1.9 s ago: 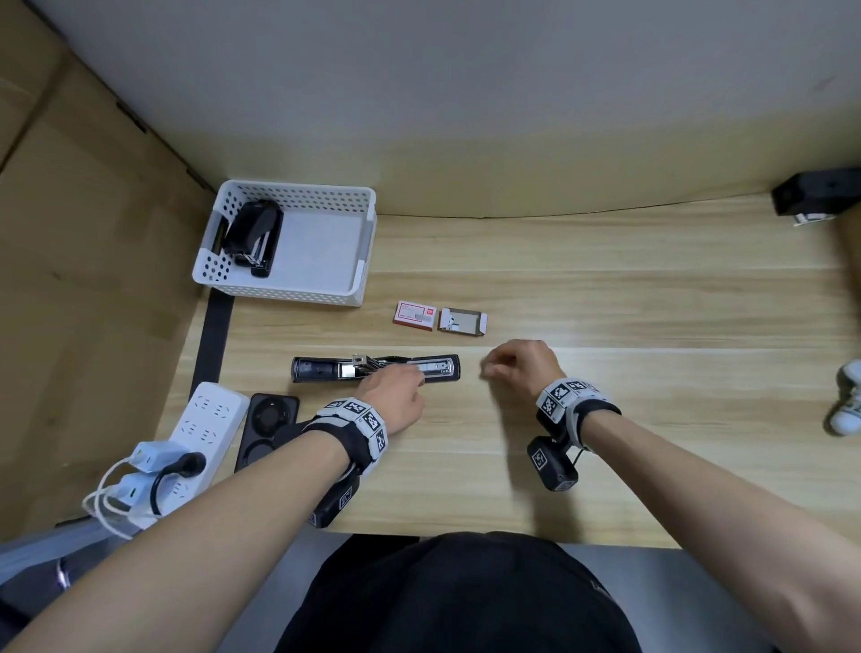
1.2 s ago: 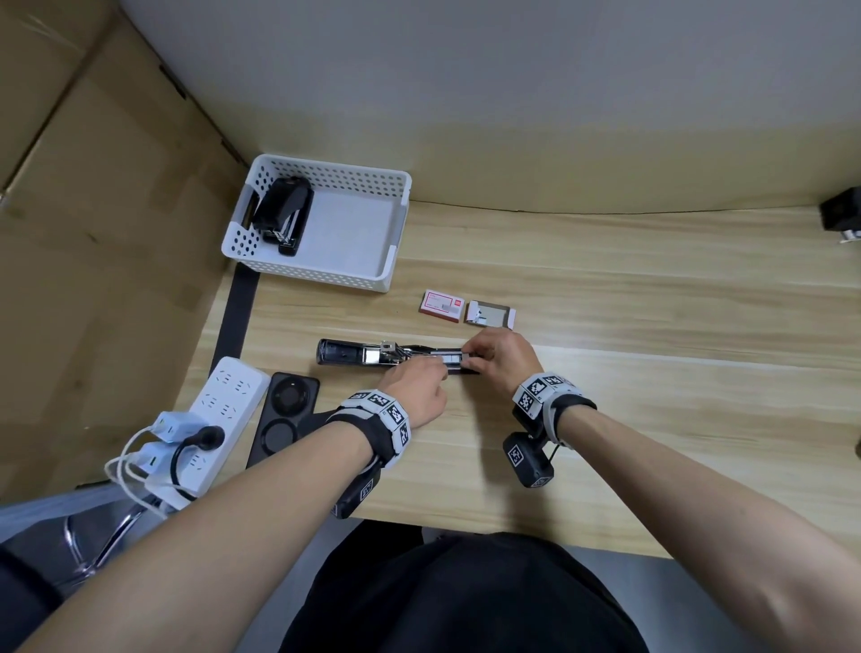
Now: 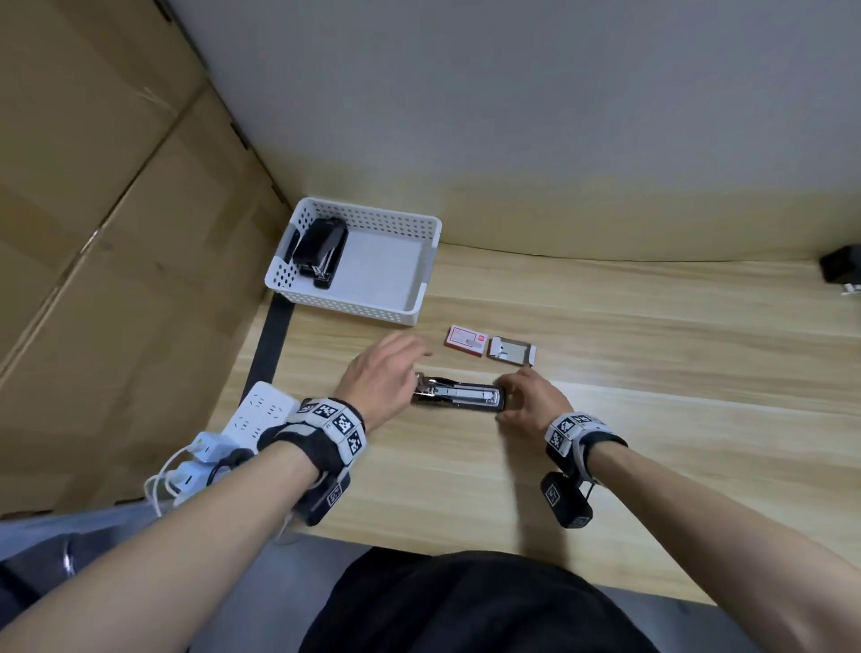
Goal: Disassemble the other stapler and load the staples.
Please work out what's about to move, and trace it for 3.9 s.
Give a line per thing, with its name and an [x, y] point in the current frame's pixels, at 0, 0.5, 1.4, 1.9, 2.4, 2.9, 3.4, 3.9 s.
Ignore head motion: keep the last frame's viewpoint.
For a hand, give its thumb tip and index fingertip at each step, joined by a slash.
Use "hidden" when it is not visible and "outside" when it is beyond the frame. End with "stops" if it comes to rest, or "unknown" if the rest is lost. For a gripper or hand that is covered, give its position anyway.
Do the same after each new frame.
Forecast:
black stapler with grey top: [451, 393] [444, 390] [468, 391] [482, 397] [484, 397] [466, 394] stops
red and white staple box: [467, 339] [467, 339] [467, 339] [467, 339] [467, 339] [477, 342] [482, 345] [484, 350]
left hand: [410, 369]/[430, 350] [371, 389]/[383, 376] [451, 394]/[447, 383] [477, 405]/[470, 393] [498, 394]/[479, 382] [459, 342]/[476, 324] [467, 348]/[479, 334] [476, 355]/[477, 343]
right hand: [498, 419]/[495, 388] [498, 416]/[500, 388] [497, 418]/[500, 389] [505, 417]/[512, 393] [531, 386]/[537, 377] [526, 371]/[528, 340] [520, 363]/[520, 343] [515, 365]/[517, 341]

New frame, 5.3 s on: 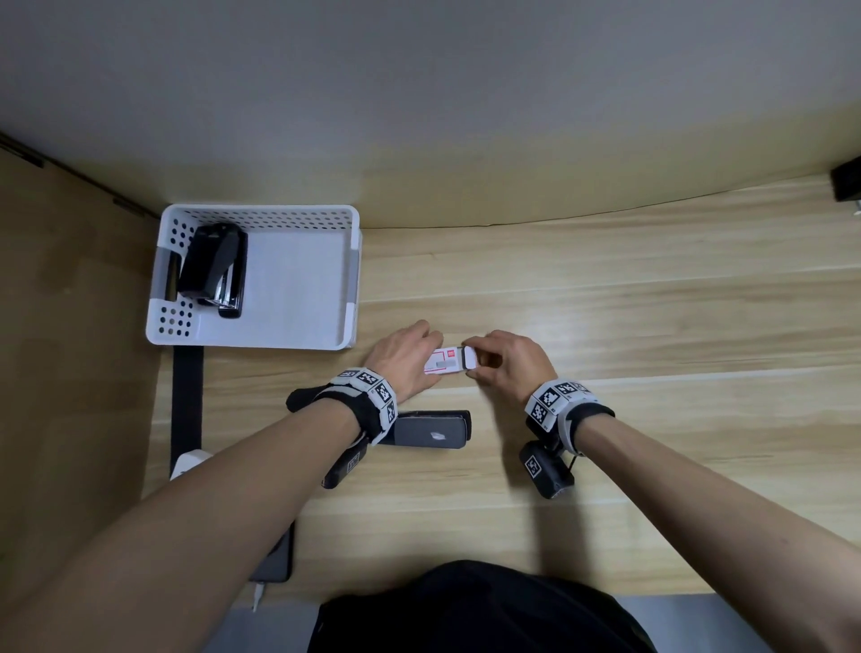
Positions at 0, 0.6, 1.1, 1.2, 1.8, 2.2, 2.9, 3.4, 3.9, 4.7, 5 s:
black stapler with grey top: [426, 429] [426, 429] [419, 432] [417, 429] [424, 441] [414, 451] [267, 331] [238, 274] [242, 275] [233, 276] [228, 274]
left hand: [440, 370]/[432, 349] [435, 368]/[434, 351] [378, 406]/[372, 415] [376, 416]/[367, 424] [354, 442]/[370, 412] [285, 455]/[296, 422] [172, 333]/[181, 311] [176, 280]/[186, 269] [180, 278]/[190, 273] [228, 305]/[196, 255] [264, 298]/[269, 256]
right hand: [470, 374]/[463, 348] [469, 378]/[461, 350] [435, 412]/[442, 403] [425, 439]/[433, 418] [416, 443]/[440, 413] [397, 457]/[423, 419] [240, 322]/[267, 271] [215, 259]/[248, 232] [217, 260]/[247, 273] [333, 254]/[326, 244] [432, 308]/[426, 290]

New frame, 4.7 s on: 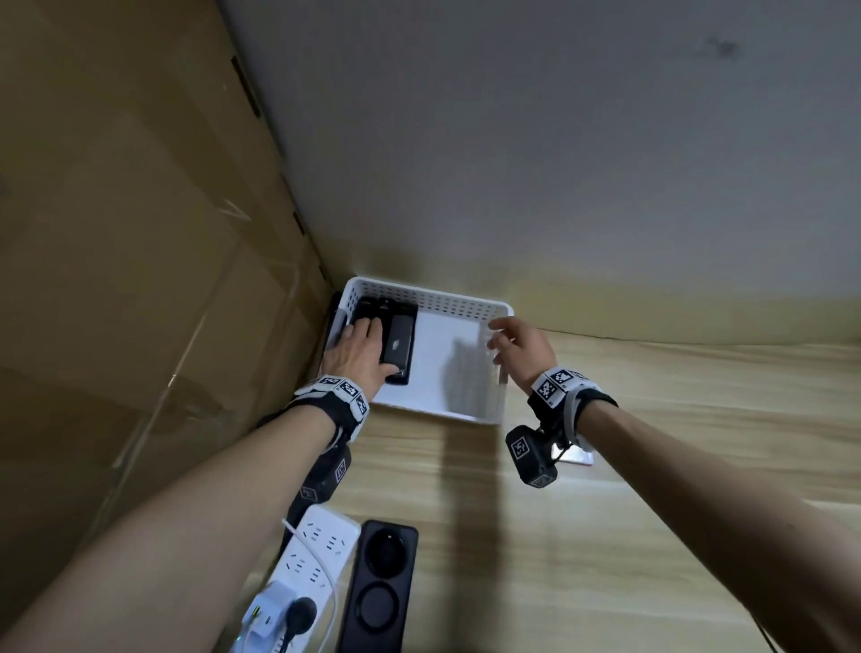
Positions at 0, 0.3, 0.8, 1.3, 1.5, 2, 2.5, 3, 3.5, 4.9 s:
red and white staple box: [576, 456] [576, 456] [563, 452] [555, 390] [518, 354] [440, 368] [430, 377] [428, 372] [434, 395] [459, 405]
left hand: [395, 366]/[377, 320] [445, 367]/[451, 332] [475, 435]/[487, 403] [432, 408]/[421, 417] [437, 409]/[420, 415] [381, 401]/[375, 390] [381, 400]/[374, 402] [385, 402]/[379, 402] [384, 401]/[378, 406] [371, 410]/[385, 392]
right hand: [501, 340]/[490, 330] [577, 398]/[568, 382] [562, 467]/[563, 440] [548, 398]/[548, 375] [510, 361]/[516, 342] [439, 373]/[455, 366] [444, 381]/[441, 367] [452, 392]/[427, 382] [442, 394]/[438, 396] [461, 424]/[465, 414]

